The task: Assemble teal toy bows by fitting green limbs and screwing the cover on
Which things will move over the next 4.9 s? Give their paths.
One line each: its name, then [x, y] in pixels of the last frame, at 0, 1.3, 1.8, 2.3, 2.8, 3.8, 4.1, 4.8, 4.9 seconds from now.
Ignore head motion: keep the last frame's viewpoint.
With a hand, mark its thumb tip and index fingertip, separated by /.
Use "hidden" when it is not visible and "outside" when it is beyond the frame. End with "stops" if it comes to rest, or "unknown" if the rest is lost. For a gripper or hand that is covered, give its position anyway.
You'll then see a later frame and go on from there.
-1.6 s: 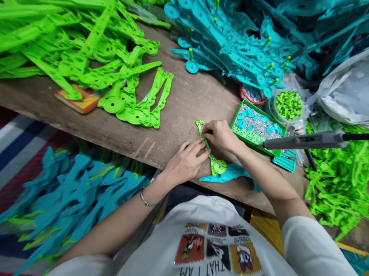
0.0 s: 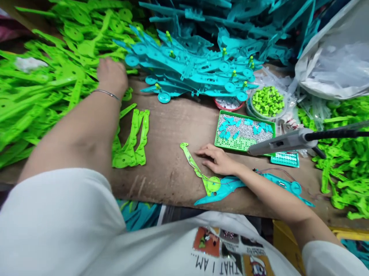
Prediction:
translucent plastic blade insert: hidden [185, 181] [185, 179] [189, 180] [194, 180] [195, 181] [194, 179] [196, 184] [197, 185]
right hand: [204, 162]/[195, 155] [204, 176]/[204, 171] [205, 179]/[201, 173] [207, 178]/[202, 173] [206, 178]/[201, 172] [205, 176]/[200, 172] [204, 178]/[199, 170] [206, 177]/[198, 167] [207, 177]/[199, 168]

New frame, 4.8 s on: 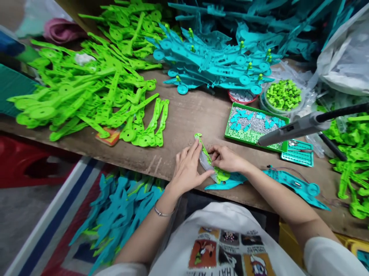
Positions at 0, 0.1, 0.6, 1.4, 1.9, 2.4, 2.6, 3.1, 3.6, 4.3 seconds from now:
translucent plastic blade insert: [205, 163] [206, 165] [205, 164] [202, 166] [202, 166] [202, 166] [202, 166] [202, 166] [202, 166] [211, 169]
green limb cover: [153, 125] [153, 125] [153, 125] [156, 112] [187, 142] [206, 155] [206, 155] [206, 154] [210, 159] [215, 162]
green limb cover with round hub: [131, 118] [131, 118] [131, 118] [144, 128] [154, 136] [151, 134] [154, 135] [155, 141] stops
slim green limb half: [163, 123] [163, 123] [163, 123] [164, 113] [164, 116] stops
left hand: [213, 172]/[204, 144] [213, 171]/[204, 144] [211, 167]/[203, 145] [167, 126]/[163, 122] [191, 146]/[191, 130] [177, 152]/[181, 142] [171, 156]/[178, 145] [195, 133]/[196, 128] [201, 137]/[199, 131] [204, 135]/[201, 132]
right hand: [214, 165]/[208, 155] [215, 165]/[208, 155] [214, 163]/[210, 156] [215, 155]/[212, 151] [207, 161]/[203, 143] [213, 165]/[210, 155] [211, 164]/[207, 154] [210, 165]/[207, 155] [203, 157]/[205, 143] [203, 157]/[205, 156]

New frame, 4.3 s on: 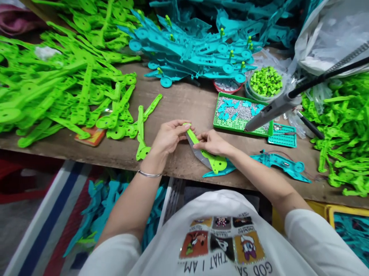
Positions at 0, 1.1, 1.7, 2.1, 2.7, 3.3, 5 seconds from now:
translucent plastic blade insert: [200, 156] [212, 149] [221, 154] [222, 150] [217, 146] [215, 144] [214, 146]
green limb cover: [205, 151] [216, 148] [222, 149] [223, 147] [221, 144] [220, 143] [218, 143]
grey electric screwdriver: [272, 112] [272, 112] [272, 112] [272, 112] [276, 93] [260, 106] hidden
left hand: [191, 126]/[189, 124] [224, 159]/[216, 150] [217, 139]/[213, 138] [216, 131]/[211, 134] [215, 135]/[209, 132] stops
right hand: [193, 148]/[196, 147] [226, 164]/[222, 158] [233, 164]/[228, 158] unknown

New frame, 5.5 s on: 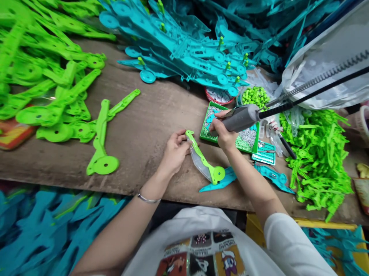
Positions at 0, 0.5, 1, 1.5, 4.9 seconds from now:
green limb cover: [205, 161] [203, 161] [201, 160] [206, 161] [230, 182]
grey electric screwdriver: [238, 120] [235, 116] [218, 114] [222, 111] [264, 130]
left hand: [194, 140]/[187, 132] [198, 136]/[194, 133] [198, 136]/[194, 133] [198, 136]/[194, 133] [248, 192]/[252, 187]
right hand: [214, 119]/[216, 116] [203, 115]/[202, 109] [188, 115]/[191, 111] [193, 118]/[194, 112] [307, 189]/[300, 181]

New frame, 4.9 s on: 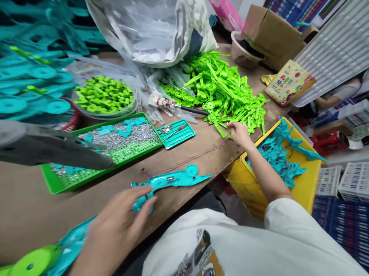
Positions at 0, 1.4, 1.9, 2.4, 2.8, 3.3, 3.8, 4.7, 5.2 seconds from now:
green limb base half: hidden [241, 111] [231, 112] [189, 168] [205, 153] [194, 164] [190, 166] [175, 177] [185, 170]
green limb half with round end: [218, 123] [218, 123] [221, 127] [218, 133] stops
thin red and blue wire: [176, 166] hidden hidden [59, 237] [114, 202] [97, 211] [95, 210] [160, 174] [172, 167]
right hand: [231, 130]/[225, 128] [244, 97]/[247, 98] [245, 92]/[244, 96] [192, 168]/[187, 167] [194, 138]/[193, 126] [201, 136]/[206, 131] [194, 140]/[199, 130] [171, 163]/[173, 169] [179, 168]/[179, 156]

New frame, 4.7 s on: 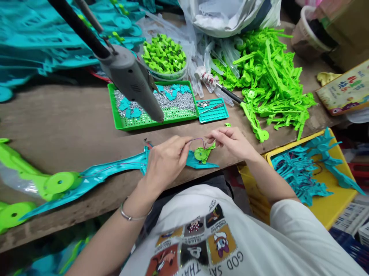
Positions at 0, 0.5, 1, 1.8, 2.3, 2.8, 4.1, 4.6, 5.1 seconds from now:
thin red and blue wire: [197, 140] [205, 138] [206, 138] [210, 136] [207, 138] [203, 143] [205, 144] [198, 151] [209, 142]
left hand: [189, 144]/[194, 139] [195, 148]/[202, 139] [212, 152]/[212, 153] [211, 145]/[212, 150] [212, 148]/[214, 149] [212, 154]/[212, 146] [215, 157]/[215, 147] [215, 158]/[217, 146] [214, 158]/[212, 151]
right hand: [211, 133]/[207, 139] [214, 140]/[212, 131] [217, 138]/[212, 127] [218, 141]/[216, 125] [213, 144]/[213, 133] [217, 142]/[213, 142] [215, 139]/[209, 142] [214, 142]/[210, 141] [218, 142]/[216, 142]

